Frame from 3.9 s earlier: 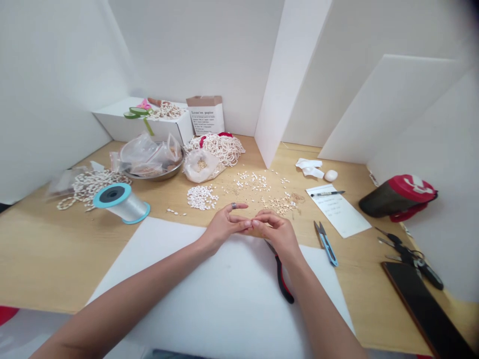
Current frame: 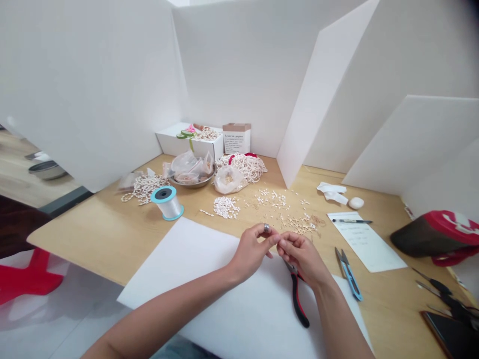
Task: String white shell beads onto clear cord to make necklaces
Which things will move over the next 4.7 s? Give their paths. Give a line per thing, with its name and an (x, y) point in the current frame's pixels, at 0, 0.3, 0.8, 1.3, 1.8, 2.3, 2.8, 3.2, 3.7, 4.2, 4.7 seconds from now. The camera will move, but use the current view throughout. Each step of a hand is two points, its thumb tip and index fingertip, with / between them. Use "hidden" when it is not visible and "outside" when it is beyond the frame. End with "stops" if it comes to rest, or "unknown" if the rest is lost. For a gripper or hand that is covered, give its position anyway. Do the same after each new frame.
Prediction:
thin beading strand with small beads: (279, 239) (274, 235) (291, 236) (311, 267) (308, 275) (307, 276) (302, 273) (301, 272) (298, 266) (271, 239) (273, 231)
tiny gold bead: hidden hidden hidden hidden hidden hidden hidden hidden hidden (255, 208) (271, 228)
left hand: (282, 235)/(280, 240) (275, 227)/(273, 234) (220, 209)/(221, 209) (217, 203)/(218, 205) (238, 199)/(239, 200) (241, 198)/(241, 199) (238, 195)/(236, 199) (241, 196)/(241, 198) (244, 195)/(244, 197) (259, 205)/(256, 209) (270, 223)/(271, 228)
right hand: (279, 240)/(278, 246) (278, 236)/(276, 241) (293, 236)/(292, 241) (312, 263)/(311, 267) (307, 271)/(307, 273) (306, 273)/(305, 274) (302, 271)/(301, 272) (301, 271)/(301, 271) (298, 263)/(298, 264) (274, 234)/(273, 237) (276, 231)/(274, 233)

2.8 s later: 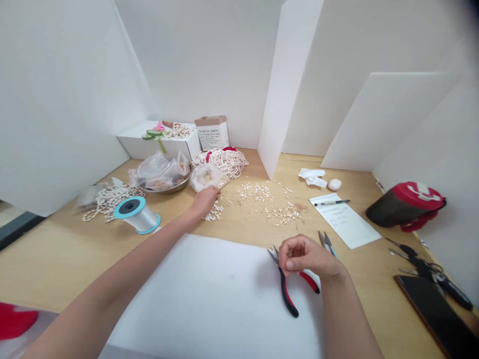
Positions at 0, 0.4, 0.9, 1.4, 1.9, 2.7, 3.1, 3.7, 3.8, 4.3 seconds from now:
thin beading strand with small beads: (285, 269) (284, 268) (281, 262) (253, 238) (255, 228) stops
tiny gold bead: hidden hidden hidden (236, 207) (253, 226) (255, 226) (255, 226) (255, 226) (255, 227) hidden
left hand: (219, 195)/(217, 199) (223, 194)/(223, 196) (224, 194)/(225, 196) (239, 204)/(237, 207) (251, 220)/(253, 225) (253, 224)/(254, 226) (253, 224)/(254, 227) (255, 224)/(255, 226) (256, 225)/(256, 227) (256, 229)/(254, 228)
right hand: (285, 268)/(285, 267) (284, 267)/(284, 266) (280, 259)/(281, 260) (255, 232)/(254, 236) (258, 229)/(256, 230) (258, 229)/(257, 232) stops

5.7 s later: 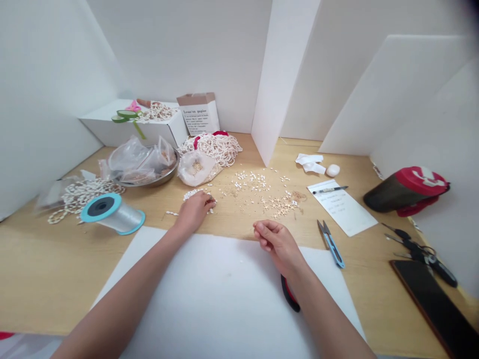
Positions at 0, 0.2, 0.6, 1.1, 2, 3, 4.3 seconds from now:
white shell bead: hidden hidden (217, 202) (240, 210) (249, 219) stops
left hand: (215, 203)/(215, 206) (216, 203)/(215, 205) (214, 203)/(215, 205) (239, 211)/(239, 206) (248, 220)/(247, 217) (250, 220)/(244, 210) (250, 220)/(243, 210)

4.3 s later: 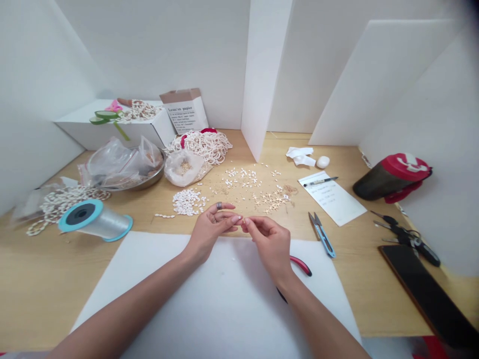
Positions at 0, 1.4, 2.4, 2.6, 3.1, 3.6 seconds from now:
white shell bead: (240, 217) (240, 218) (241, 218) (241, 220) (239, 225) (240, 230)
left hand: (238, 218)/(232, 208) (238, 218)/(234, 209) (240, 220)/(234, 207) (240, 221)/(235, 208) (235, 228)/(237, 214) (235, 218)/(233, 206)

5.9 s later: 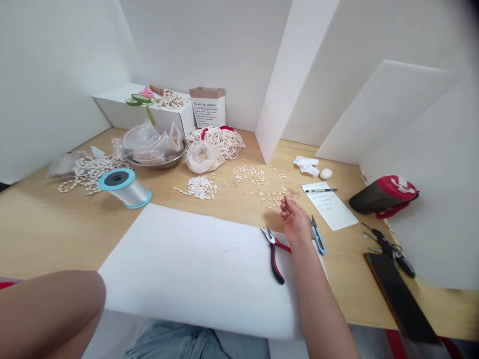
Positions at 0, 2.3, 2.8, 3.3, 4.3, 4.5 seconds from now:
thin beading strand with small beads: (284, 200) (283, 201) (283, 200) (275, 201) (272, 202) (272, 206)
right hand: (285, 197)/(287, 198) (284, 198)/(286, 198) (285, 198)/(286, 198) (278, 200)/(278, 199) (274, 203)/(273, 204) (276, 206)/(275, 209)

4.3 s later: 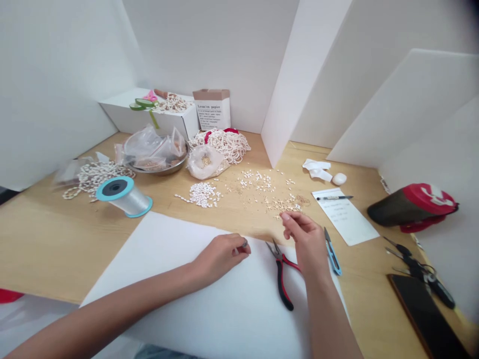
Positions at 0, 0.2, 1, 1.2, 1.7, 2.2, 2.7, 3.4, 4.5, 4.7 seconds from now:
thin beading strand with small beads: (280, 215) (279, 219) (291, 239) (286, 238) (286, 238) (287, 237) (285, 238) (283, 237) (281, 215) (280, 215)
tiny gold bead: hidden hidden hidden hidden hidden hidden hidden (247, 195) (277, 212) (277, 213)
left hand: (246, 253)/(249, 257) (245, 253)/(247, 257) (229, 234)/(234, 238) (224, 205)/(227, 208) (227, 200)/(223, 206) (249, 195)/(248, 197) (250, 194)/(249, 197) (246, 194)/(245, 197) (274, 210)/(273, 212) (276, 211)/(276, 213)
right hand: (282, 216)/(280, 217) (285, 220)/(283, 223) (294, 237)/(296, 245) (291, 236)/(293, 244) (290, 237)/(292, 243) (291, 236)/(291, 242) (289, 238)/(289, 243) (287, 237)/(287, 242) (285, 218)/(280, 218) (284, 219)/(280, 219)

